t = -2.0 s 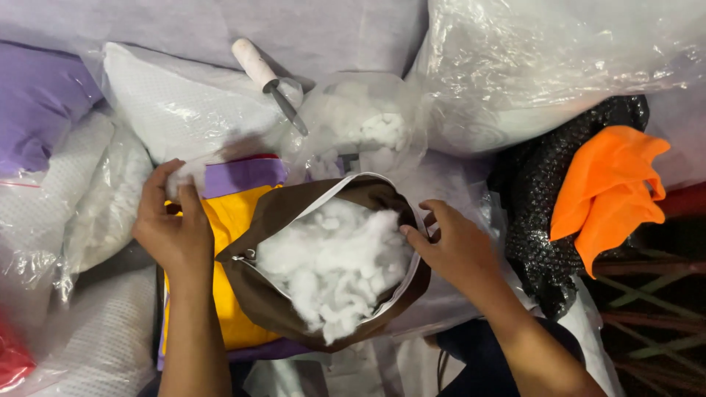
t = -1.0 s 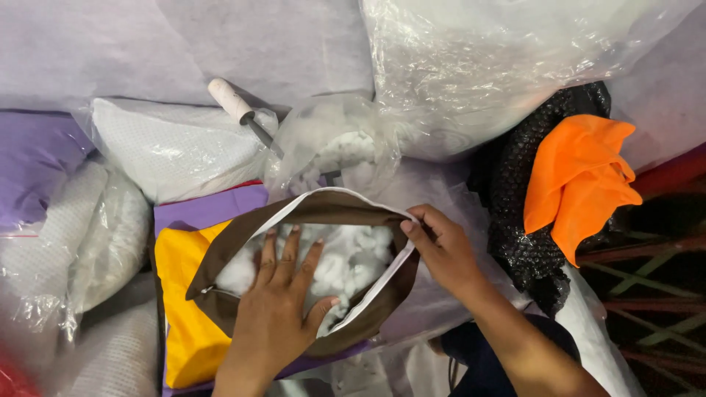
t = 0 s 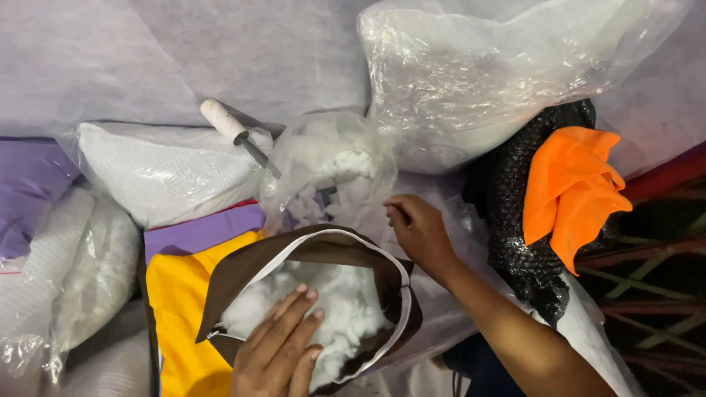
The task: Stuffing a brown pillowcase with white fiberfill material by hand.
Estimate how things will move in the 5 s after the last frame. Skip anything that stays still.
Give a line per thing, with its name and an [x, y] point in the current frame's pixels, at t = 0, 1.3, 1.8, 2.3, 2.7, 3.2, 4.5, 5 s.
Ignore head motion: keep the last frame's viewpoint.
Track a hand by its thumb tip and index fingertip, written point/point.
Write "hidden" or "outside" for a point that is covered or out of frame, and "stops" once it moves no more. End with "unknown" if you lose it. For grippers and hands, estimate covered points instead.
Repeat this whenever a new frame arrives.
brown zippered pillowcase: [311, 309] [308, 299] [309, 323] [298, 327] [298, 327] [298, 327] [309, 310] [302, 314]
handful of white fiberfill: hidden [344, 144] [368, 183] [323, 277] [334, 284] [353, 245] hidden hidden
left hand: [322, 350]/[321, 320] [295, 314]/[299, 304] [291, 330]/[296, 307] [314, 310]/[306, 256] [301, 313]/[310, 279] [249, 292]/[260, 286] [306, 320]/[296, 283] [320, 309]/[305, 269]
right hand: [391, 212]/[386, 205] [338, 149]/[336, 139] [388, 182]/[384, 170] [344, 274]/[335, 254] [344, 287]/[335, 268] [402, 247]/[396, 226] [364, 277]/[352, 263] [362, 285]/[354, 276]

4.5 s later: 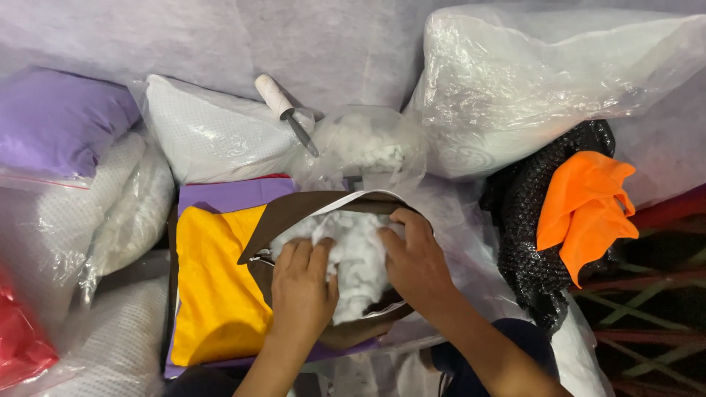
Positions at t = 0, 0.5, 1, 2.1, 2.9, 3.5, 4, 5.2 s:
brown zippered pillowcase: [336, 268] [331, 268] [332, 268] [343, 263] [349, 258] [345, 264] [345, 254] [339, 262]
left hand: [331, 277]/[331, 240] [349, 266]/[341, 229] [355, 270]/[361, 243] [355, 271]/[366, 238] [228, 262]/[224, 243] [297, 248]/[295, 221] [291, 237]/[281, 240] [341, 271]/[323, 220]
right hand: [390, 249]/[382, 232] [387, 255]/[384, 242] [388, 251]/[382, 246] [440, 260]/[435, 242] [453, 248]/[465, 213] [378, 285]/[365, 257] [355, 260]/[344, 252] [376, 231]/[373, 202]

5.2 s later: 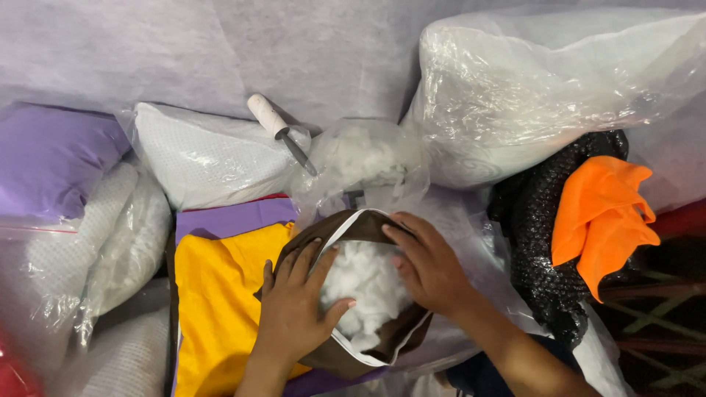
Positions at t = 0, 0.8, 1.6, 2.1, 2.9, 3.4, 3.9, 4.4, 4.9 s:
brown zippered pillowcase: [353, 292] [361, 259] [353, 300] [336, 303] [356, 293] [360, 294] [365, 287] [352, 292] [360, 290]
handful of white fiberfill: hidden [357, 168] [407, 198] [408, 247] [366, 265] hidden hidden hidden hidden
left hand: [355, 300]/[334, 248] [319, 295]/[319, 259] [304, 295]/[294, 258] [322, 306]/[302, 266] [313, 292]/[304, 265] [297, 294]/[280, 275] [308, 293]/[271, 260] [297, 297]/[243, 267] [354, 307]/[351, 275]
right hand: [391, 259]/[386, 229] [372, 173]/[362, 165] [409, 198]/[410, 186] [410, 276]/[413, 251] [375, 276]/[371, 254] [348, 299]/[320, 295] [348, 301]/[348, 280] [353, 295]/[344, 261] [363, 291]/[355, 291]

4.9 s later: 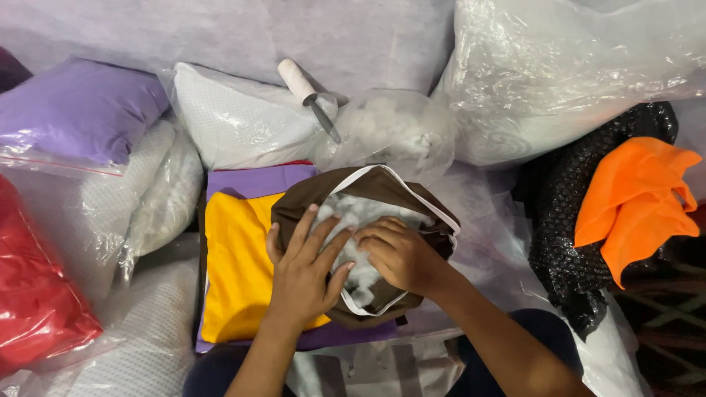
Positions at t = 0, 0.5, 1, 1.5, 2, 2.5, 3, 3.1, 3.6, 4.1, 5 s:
brown zippered pillowcase: [362, 245] [359, 239] [366, 232] [371, 238] [355, 237] [350, 243] [357, 240] [357, 237] [351, 242] [356, 244] [345, 242]
handful of white fiberfill: hidden hidden hidden hidden hidden hidden hidden hidden [373, 132] [422, 157] [373, 211]
left hand: [354, 260]/[355, 230] [375, 274]/[377, 236] [400, 279]/[397, 230] [394, 280]/[397, 245] [368, 295]/[366, 268] [346, 279]/[345, 255] [360, 265]/[358, 232] [353, 272]/[352, 246] [343, 265]/[349, 263] [344, 264]/[351, 243] [374, 259]/[350, 195]
right hand: [365, 246]/[357, 245] [392, 251]/[388, 229] [448, 247]/[449, 237] [409, 244]/[417, 211] [377, 263]/[385, 231] [395, 262]/[405, 227] [398, 171]/[395, 150] [371, 156]/[362, 130] [378, 143]/[376, 125] [424, 162]/[433, 153] [385, 235]/[388, 211]

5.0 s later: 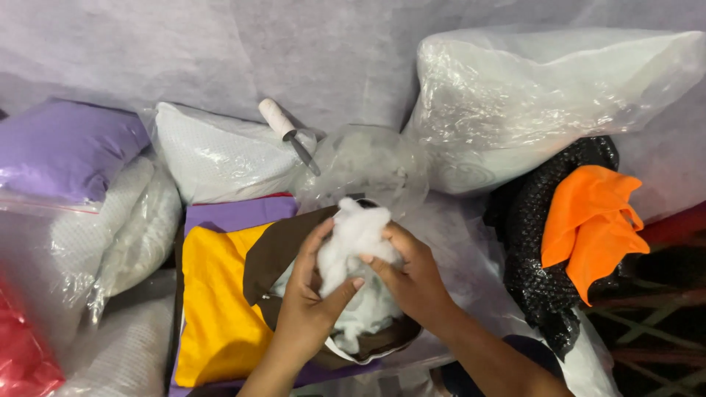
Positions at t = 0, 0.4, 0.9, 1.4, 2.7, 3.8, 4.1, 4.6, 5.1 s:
brown zippered pillowcase: [334, 287] [334, 287] [334, 287] [334, 287] [334, 287] [334, 287] [334, 287] [332, 272] [332, 273]
handful of white fiberfill: [355, 240] [341, 257] [327, 271] [274, 252] [338, 285] [335, 261] [303, 244] [268, 234] [283, 236]
left hand: [357, 287]/[333, 226] [319, 278]/[314, 269] [330, 296]/[321, 276] [297, 259]/[276, 261] [333, 295]/[331, 267] [315, 268]/[323, 253] [299, 253]/[297, 238] [283, 240]/[254, 227] [282, 258]/[275, 220]
right hand: [367, 263]/[370, 240] [395, 271]/[368, 236] [358, 284]/[354, 258] [451, 212]/[462, 211] [363, 272]/[344, 265] [361, 279]/[343, 261] [419, 247]/[424, 236] [330, 268]/[323, 245] [314, 307]/[308, 276]

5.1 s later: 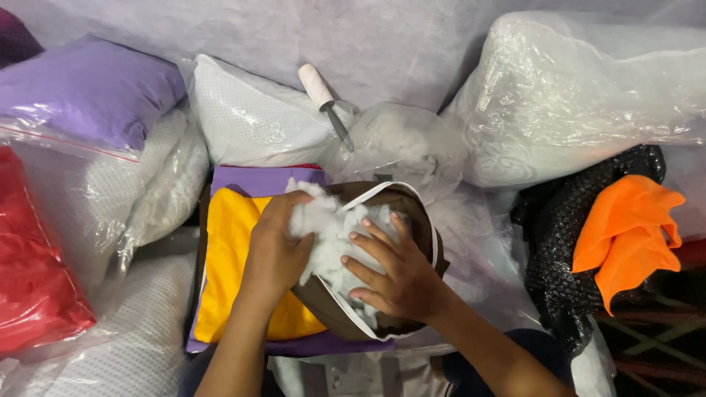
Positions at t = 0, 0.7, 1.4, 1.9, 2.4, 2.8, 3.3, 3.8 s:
brown zippered pillowcase: [362, 259] [359, 248] [363, 244] [368, 242] [379, 241] [368, 240] [365, 244] [366, 251]
handful of white fiberfill: [314, 215] [296, 203] [315, 210] [376, 260] [363, 236] [372, 247] stops
left hand: [310, 237]/[309, 197] [299, 226]/[290, 194] [320, 230]/[311, 201] [373, 284]/[386, 243] [361, 245]/[369, 238] [372, 256]/[385, 229] [362, 252]/[380, 227] [365, 263]/[371, 230]
right hand: [342, 292]/[340, 260] [348, 242]/[341, 233] [406, 249]/[407, 232] [393, 278]/[388, 266] [501, 233]/[525, 241] [419, 276]/[411, 265] [430, 289]/[415, 271] [389, 283]/[407, 246]

